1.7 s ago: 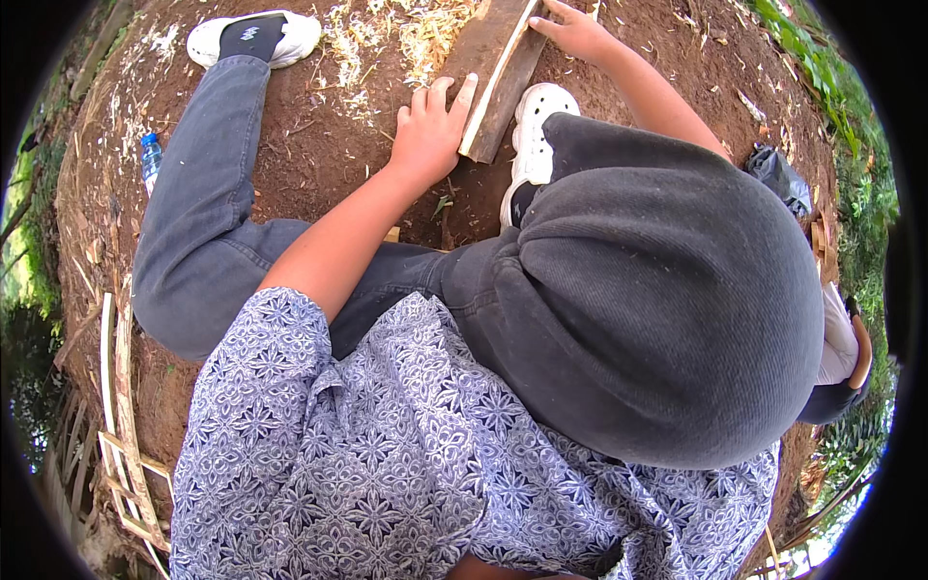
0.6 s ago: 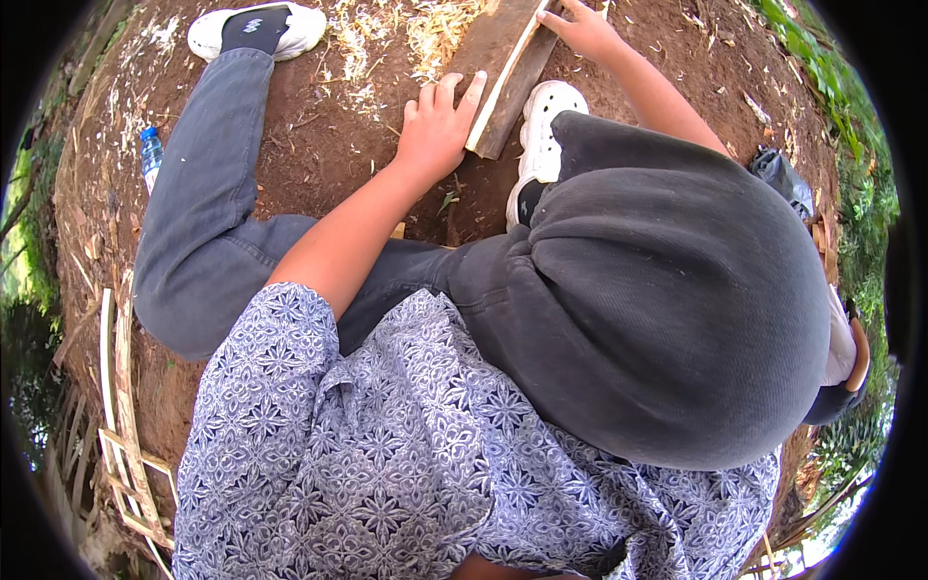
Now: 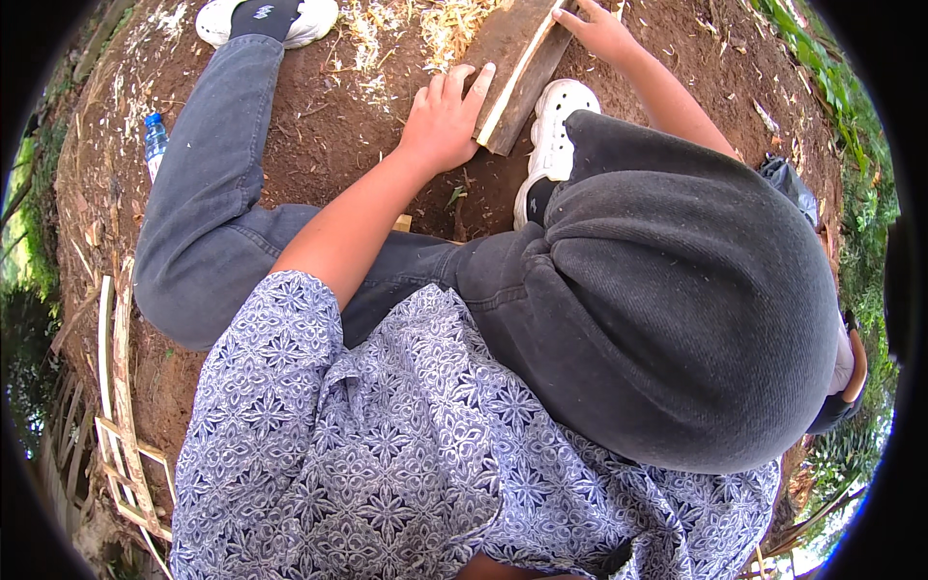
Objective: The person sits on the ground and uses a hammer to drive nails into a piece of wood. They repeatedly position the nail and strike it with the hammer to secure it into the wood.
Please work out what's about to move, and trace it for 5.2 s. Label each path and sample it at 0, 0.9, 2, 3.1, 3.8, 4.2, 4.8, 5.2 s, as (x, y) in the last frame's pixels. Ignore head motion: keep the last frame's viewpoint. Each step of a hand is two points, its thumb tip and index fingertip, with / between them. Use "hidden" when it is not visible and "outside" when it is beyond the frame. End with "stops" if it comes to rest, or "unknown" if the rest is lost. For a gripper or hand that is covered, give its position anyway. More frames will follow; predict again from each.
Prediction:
black plastic bag: (789, 187) (789, 187) (789, 187) (799, 218) (743, 197) (725, 187) stops

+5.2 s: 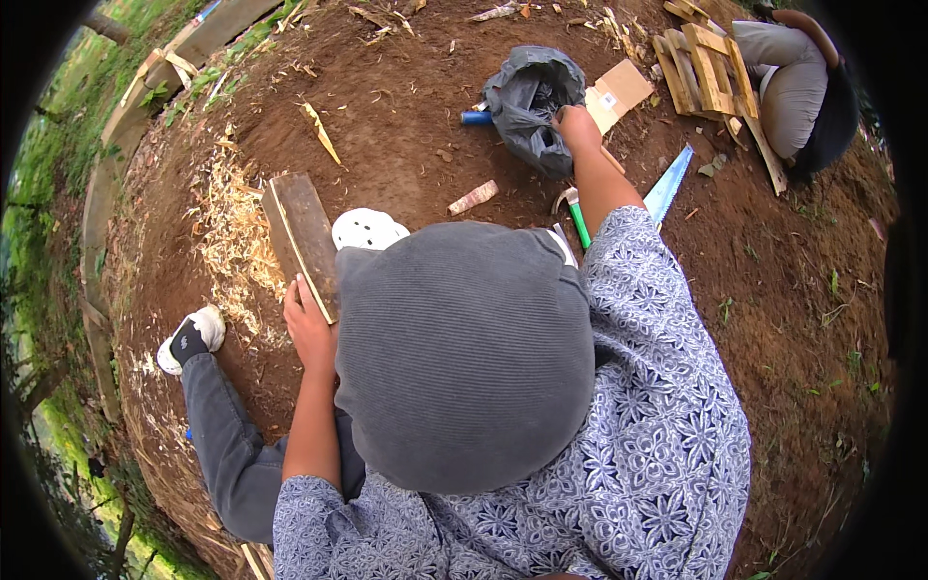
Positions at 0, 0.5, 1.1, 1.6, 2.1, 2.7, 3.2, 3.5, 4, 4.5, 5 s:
brown wooden plank with pale edge: (287, 246) (291, 256) (294, 257) (297, 255) (268, 196) (266, 189) (267, 195) (285, 246) (293, 255) stops
small metal nail: hidden (489, 52) (323, 168) (342, 184) (624, 181) hidden hidden hidden hidden hidden hidden
left hand: (332, 304)/(297, 275) (333, 315)/(298, 279) (339, 307)/(299, 275) (336, 313)/(296, 278) (318, 317)/(280, 284) (309, 317)/(272, 283) (312, 314)/(275, 278) (329, 313)/(291, 276) (335, 316)/(298, 276) stops
right hand: (554, 120)/(559, 120) (488, 63)/(492, 56) (327, 168)/(324, 166) (340, 183)/(350, 189) (635, 186)/(621, 181) (567, 276)/(574, 280) (553, 244)/(547, 241) (540, 197)/(527, 183) (494, 54)/(482, 49) (338, 96)/(331, 92) (312, 252)/(299, 193)

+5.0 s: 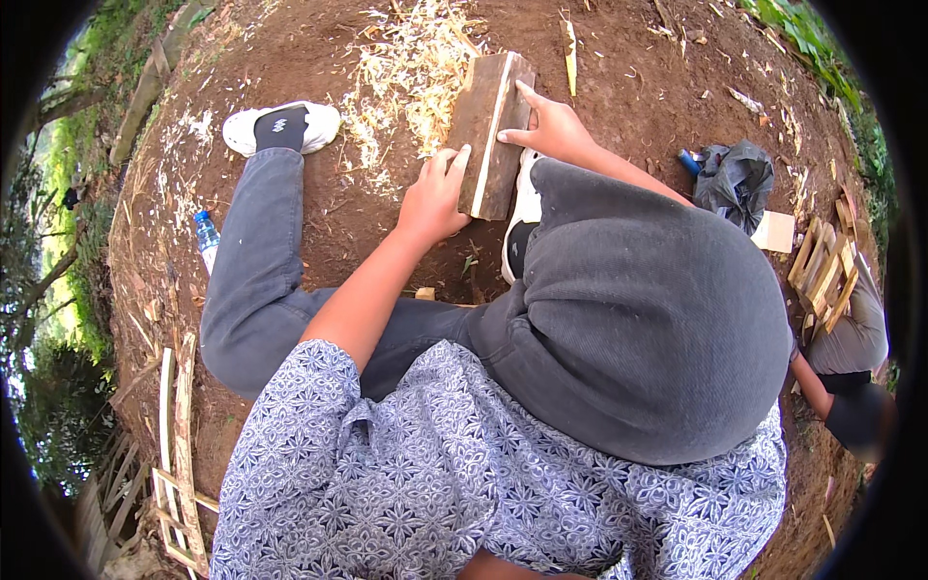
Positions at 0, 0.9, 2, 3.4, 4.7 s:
brown wooden plank with pale edge: (478, 128) (455, 152) (446, 143) (464, 152) (465, 162)
dark brown wooden plank: (506, 139) (502, 146) (502, 148) (505, 158) (503, 165)
left hand: (461, 212)/(466, 148) (488, 112)/(469, 73) (505, 80)/(487, 64) (500, 53)/(504, 70) (499, 64)/(509, 77)
right hand: (502, 142)/(523, 85) (500, 135)/(513, 84) (505, 93)/(512, 66) (513, 90)/(520, 83) (511, 97)/(522, 85)

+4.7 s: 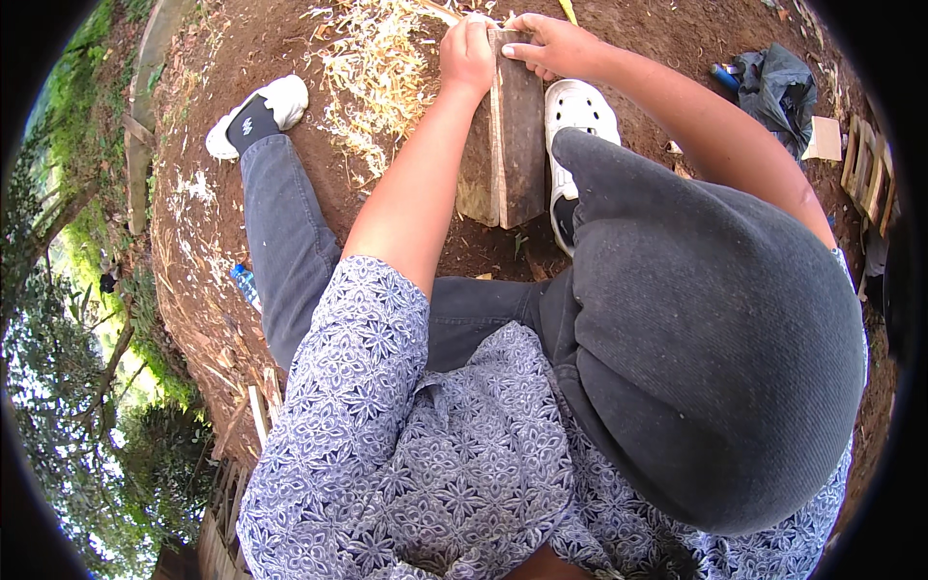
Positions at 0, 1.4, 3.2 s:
left hand: (475, 19)/(492, 26) (509, 48)/(501, 35) (502, 45)/(498, 34)
right hand: (503, 49)/(510, 30) (510, 49)/(516, 41) (536, 30)/(530, 33)

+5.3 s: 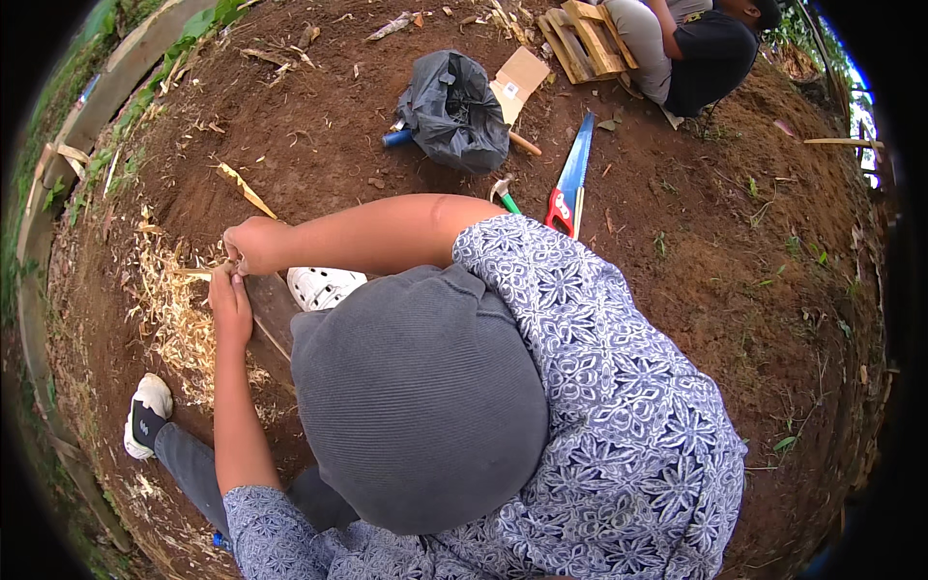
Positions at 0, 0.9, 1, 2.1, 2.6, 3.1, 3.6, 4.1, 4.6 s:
brown wooden plank with pale edge: (261, 345) (279, 366) (280, 367) (274, 360) (272, 359) (272, 361) (273, 361) (272, 362) (262, 360)
dark brown wooden plank: (276, 312) (293, 324) (292, 327) (292, 324) (291, 324) (290, 326) (291, 324) (290, 326) (273, 323)
left hand: (236, 272)/(236, 268) (242, 287)/(219, 273) (242, 290)/(217, 277) (225, 286)/(222, 281) (223, 285)/(221, 278) (220, 280)/(218, 274) (223, 284)/(220, 276) (223, 287)/(218, 283) (215, 292)/(213, 291)
right hand: (242, 274)/(239, 257) (255, 262)/(259, 256) (257, 261)/(260, 255) (319, 220)/(328, 222) (319, 219)/(327, 223) (333, 208)/(341, 214) (334, 211)/(344, 217) (362, 196)/(366, 203) (566, 201)/(564, 203)

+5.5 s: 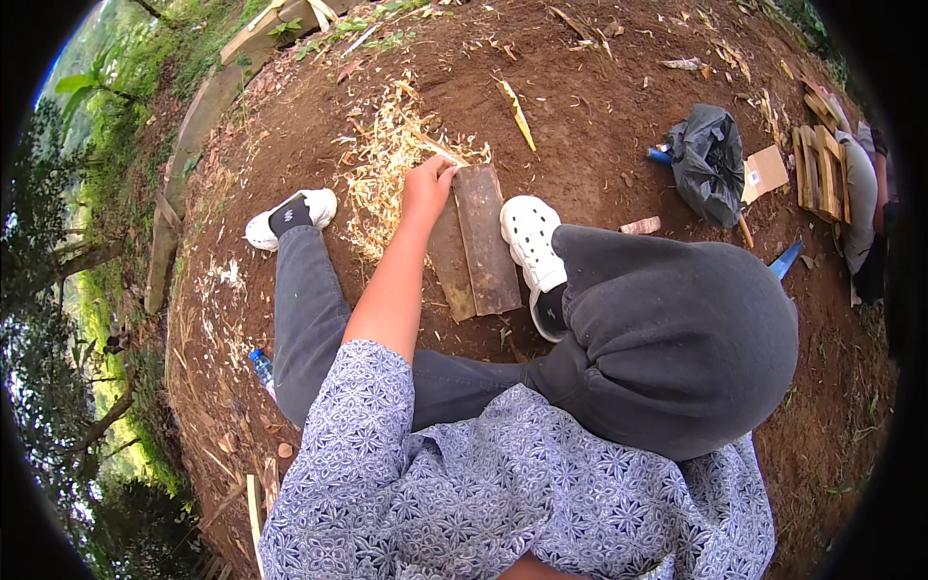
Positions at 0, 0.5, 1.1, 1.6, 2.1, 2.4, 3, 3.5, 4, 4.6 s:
green-handled claw hammer: hidden hidden (587, 163) (564, 158) (561, 158) (559, 161) (530, 157) (514, 149) (511, 150) (505, 172)
right hand: (714, 311)/(717, 304) (708, 291)/(701, 286) (609, 196)/(606, 193) (584, 193)/(581, 193) (580, 193)/(576, 190) (578, 195)/(576, 194) (559, 194)/(555, 178) (540, 182)/(535, 158) (536, 189)/(528, 164) (533, 209)/(525, 182)

